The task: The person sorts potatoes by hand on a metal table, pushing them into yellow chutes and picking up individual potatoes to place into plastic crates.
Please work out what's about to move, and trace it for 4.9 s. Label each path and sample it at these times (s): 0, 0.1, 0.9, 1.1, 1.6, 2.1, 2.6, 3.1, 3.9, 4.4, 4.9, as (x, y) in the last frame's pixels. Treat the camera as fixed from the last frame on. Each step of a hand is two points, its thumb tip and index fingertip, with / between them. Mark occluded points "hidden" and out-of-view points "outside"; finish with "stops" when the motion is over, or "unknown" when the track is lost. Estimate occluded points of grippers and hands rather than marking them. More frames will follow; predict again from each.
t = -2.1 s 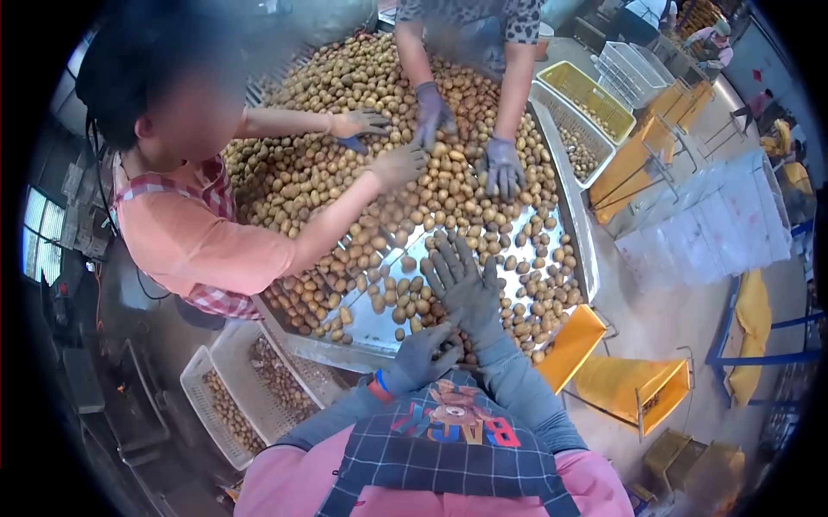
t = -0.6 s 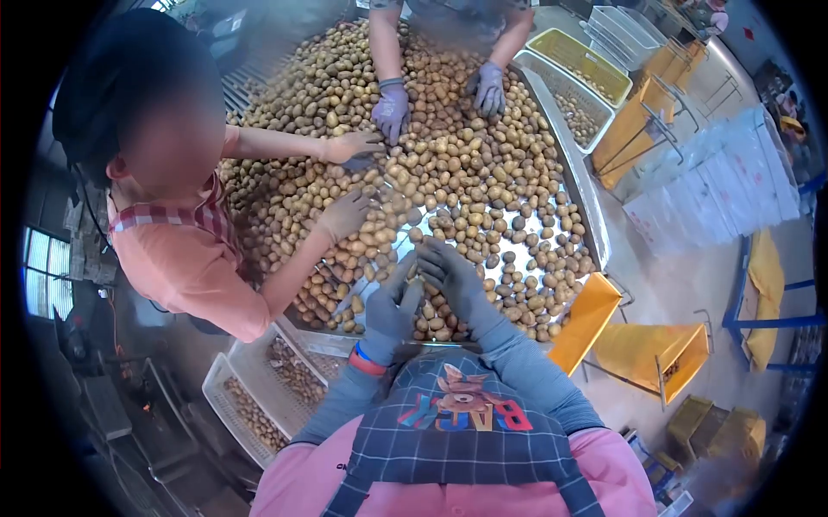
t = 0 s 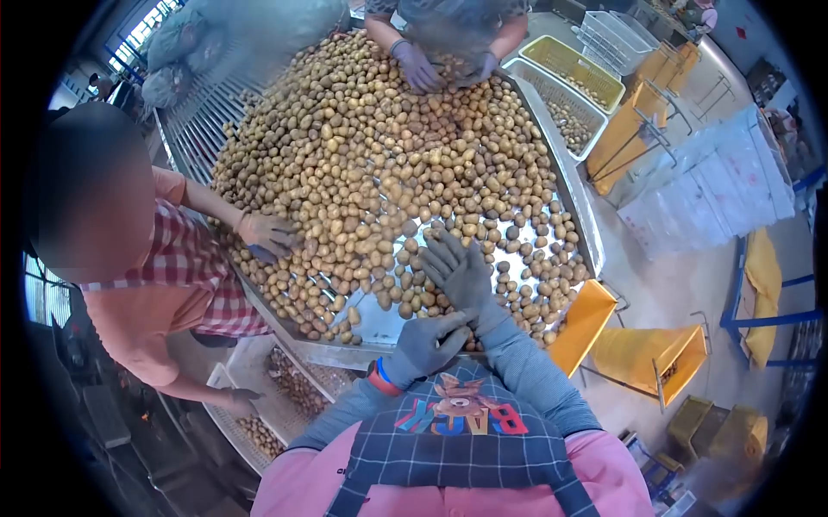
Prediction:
pile of potatoes: (446, 239) (444, 241) (466, 243) (462, 253) (474, 255) (466, 280) (456, 269) (442, 267) (457, 238) (452, 284) (465, 278)
left hand: (462, 330)/(469, 308) (448, 322)/(455, 299) (392, 254)/(380, 232) (382, 264)/(364, 239) (416, 269)/(416, 252) (428, 340)/(419, 314) (398, 290)/(373, 263) (413, 249)/(402, 241) (424, 250)/(421, 229) (367, 323)/(368, 300) (428, 330)/(431, 305)
right hand: (462, 246)/(434, 239) (436, 304)/(428, 283) (458, 310)/(454, 282) (515, 322)/(505, 309) (508, 247)/(508, 225) (503, 317)/(499, 296) (524, 233)/(524, 227) (511, 273)/(506, 251) (452, 176)/(461, 168) (517, 289)/(518, 268) (531, 303)/(535, 299)

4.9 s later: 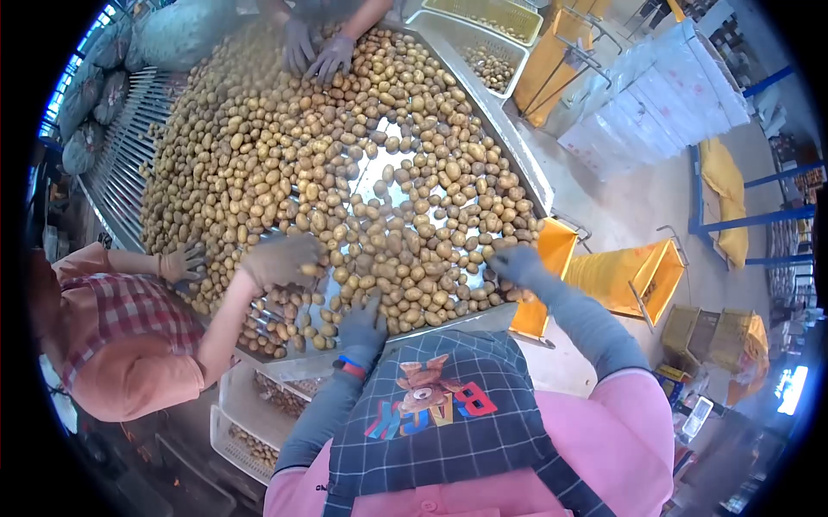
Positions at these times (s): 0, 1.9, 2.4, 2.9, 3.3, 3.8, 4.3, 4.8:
pile of potatoes: (408, 252) (390, 262) (377, 256) (393, 237) (395, 228) (427, 227) (429, 222) (417, 201)
left hand: (385, 316)/(381, 290) (327, 339)/(331, 322) (253, 451)/(248, 447) (250, 422)/(247, 410) (310, 324)/(282, 308) (455, 311)/(468, 271) (416, 295)/(429, 269) (458, 250)/(460, 245)
right hand: (484, 260)/(488, 254) (437, 254)/(430, 236) (340, 298)/(334, 286) (369, 349)/(353, 333) (370, 341)/(359, 334) (510, 273)/(500, 271) (465, 255)/(457, 234) (428, 176)/(432, 159)

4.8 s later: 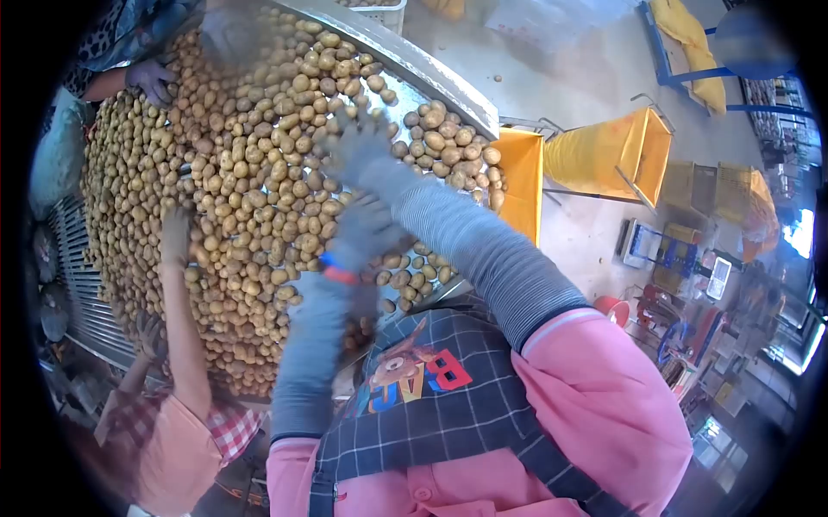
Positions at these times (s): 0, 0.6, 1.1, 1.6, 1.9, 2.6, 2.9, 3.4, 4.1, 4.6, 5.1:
pile of potatoes: (330, 200) (374, 211) (366, 214) (370, 216) (376, 233) (317, 264) (286, 293) (342, 243) (356, 255) (370, 231) (335, 204)
left hand: (400, 235)/(400, 226) (410, 281)/(425, 254) (283, 307)/(251, 274) (400, 283)/(393, 244) (334, 237)/(318, 221) (297, 409)/(300, 392) (307, 466)/(308, 462) (361, 326)/(328, 297) (281, 313)/(253, 298) (388, 324)/(370, 293) (368, 289)/(374, 270)
right hand: (329, 163)/(327, 137) (448, 187)/(438, 171) (325, 280)/(306, 262) (457, 185)/(447, 177) (448, 254)/(448, 238) (385, 258)/(376, 245) (294, 336)/(288, 327) (452, 245)/(436, 241) (428, 202)/(417, 183) (451, 228)/(443, 204) (343, 217)/(342, 185)

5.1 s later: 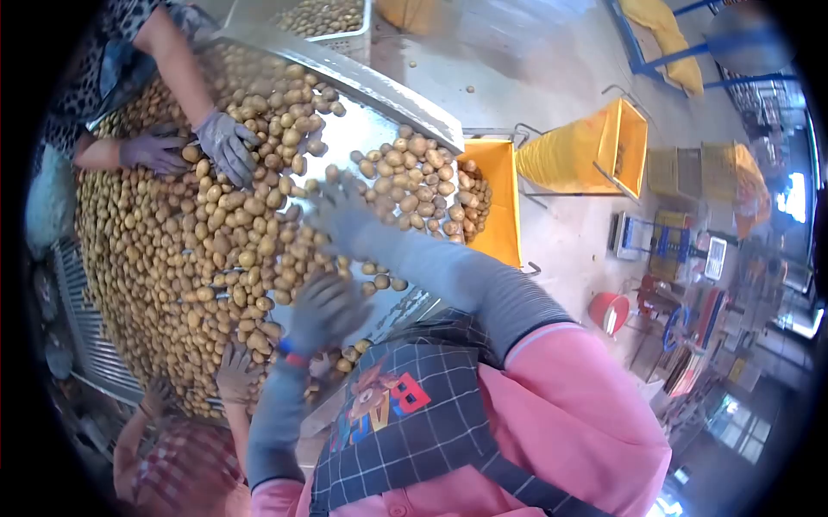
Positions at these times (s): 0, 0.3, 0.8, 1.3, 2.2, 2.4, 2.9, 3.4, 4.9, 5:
pile of potatoes: (310, 233) (339, 249) (297, 276) (311, 303) (300, 279) (297, 270) (263, 248) (299, 239) (320, 275) (315, 278)
left hand: (350, 312)/(352, 292) (329, 351)/(297, 326) (281, 373)/(246, 368) (317, 383)/(281, 382) (322, 362)/(291, 358) (295, 360)/(258, 355) (323, 272)/(322, 253) (278, 255)/(261, 232) (314, 343)/(310, 326) (304, 337)/(297, 322)
right hand: (320, 244)/(317, 213) (415, 259)/(405, 244) (412, 317)/(404, 294) (385, 374)/(366, 360) (314, 296)/(302, 275) (361, 343)/(339, 341) (272, 202)/(265, 182) (260, 115)/(264, 96) (387, 272)/(376, 262) (349, 275)/(334, 260)

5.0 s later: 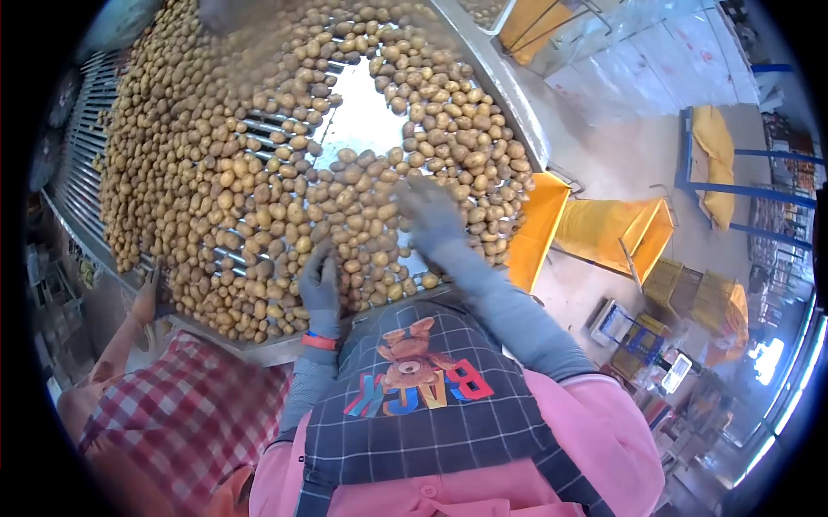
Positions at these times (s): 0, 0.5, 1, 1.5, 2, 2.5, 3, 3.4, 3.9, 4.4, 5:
pile of potatoes: (375, 207) (375, 210) (392, 215) (377, 212) (364, 196) (341, 214) (309, 222) (318, 212) (356, 207) (338, 238) (362, 228)
handful of potatoes: hidden hidden hidden hidden (332, 317) (273, 419) (247, 443) hidden hidden hidden hidden
left hand: (330, 258)/(328, 241) (343, 268)/(343, 241) (264, 249)/(257, 235) (323, 269)/(323, 252) (329, 299)/(331, 282) (262, 411)/(253, 404) (248, 439)/(242, 436) (248, 284)/(233, 276) (252, 235)/(239, 219) (263, 324)/(256, 317) (333, 296)/(336, 279)
right hand: (410, 220)/(404, 199) (499, 195)/(497, 188) (470, 199)/(467, 173) (396, 255)/(390, 244) (345, 262)/(348, 245) (365, 192)/(354, 172) (332, 265)/(323, 252) (316, 327)/(302, 320) (406, 106)/(406, 88) (448, 203)/(433, 180) (435, 231)/(424, 214)

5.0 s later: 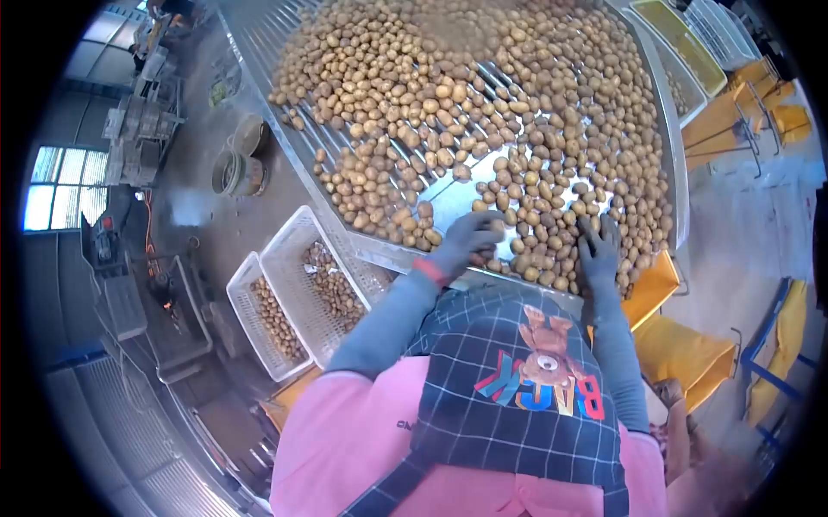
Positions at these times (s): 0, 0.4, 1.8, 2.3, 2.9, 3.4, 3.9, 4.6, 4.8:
pile of potatoes: (530, 200) (533, 194) (565, 200) (561, 175) (545, 194) (604, 201) (556, 195) (563, 178) (557, 203)
small yellow potato: (497, 225) (242, 315) hidden hidden hidden hidden hidden hidden hidden
left hand: (487, 229)/(494, 219) (247, 308)/(242, 302) (460, 245)/(500, 208) (548, 237)/(562, 235) (407, 213)/(397, 172) (582, 234)/(606, 211) (486, 181)/(505, 149) (563, 261)/(580, 246) (450, 234)/(477, 216)
right hand: (584, 239)/(585, 220) (557, 235)/(559, 218) (628, 260)/(626, 243) (561, 192)/(568, 173) (474, 235)/(474, 214) (638, 214)/(641, 199) (541, 235)/(541, 210) (576, 169)/(583, 160) (528, 250)/(526, 230)

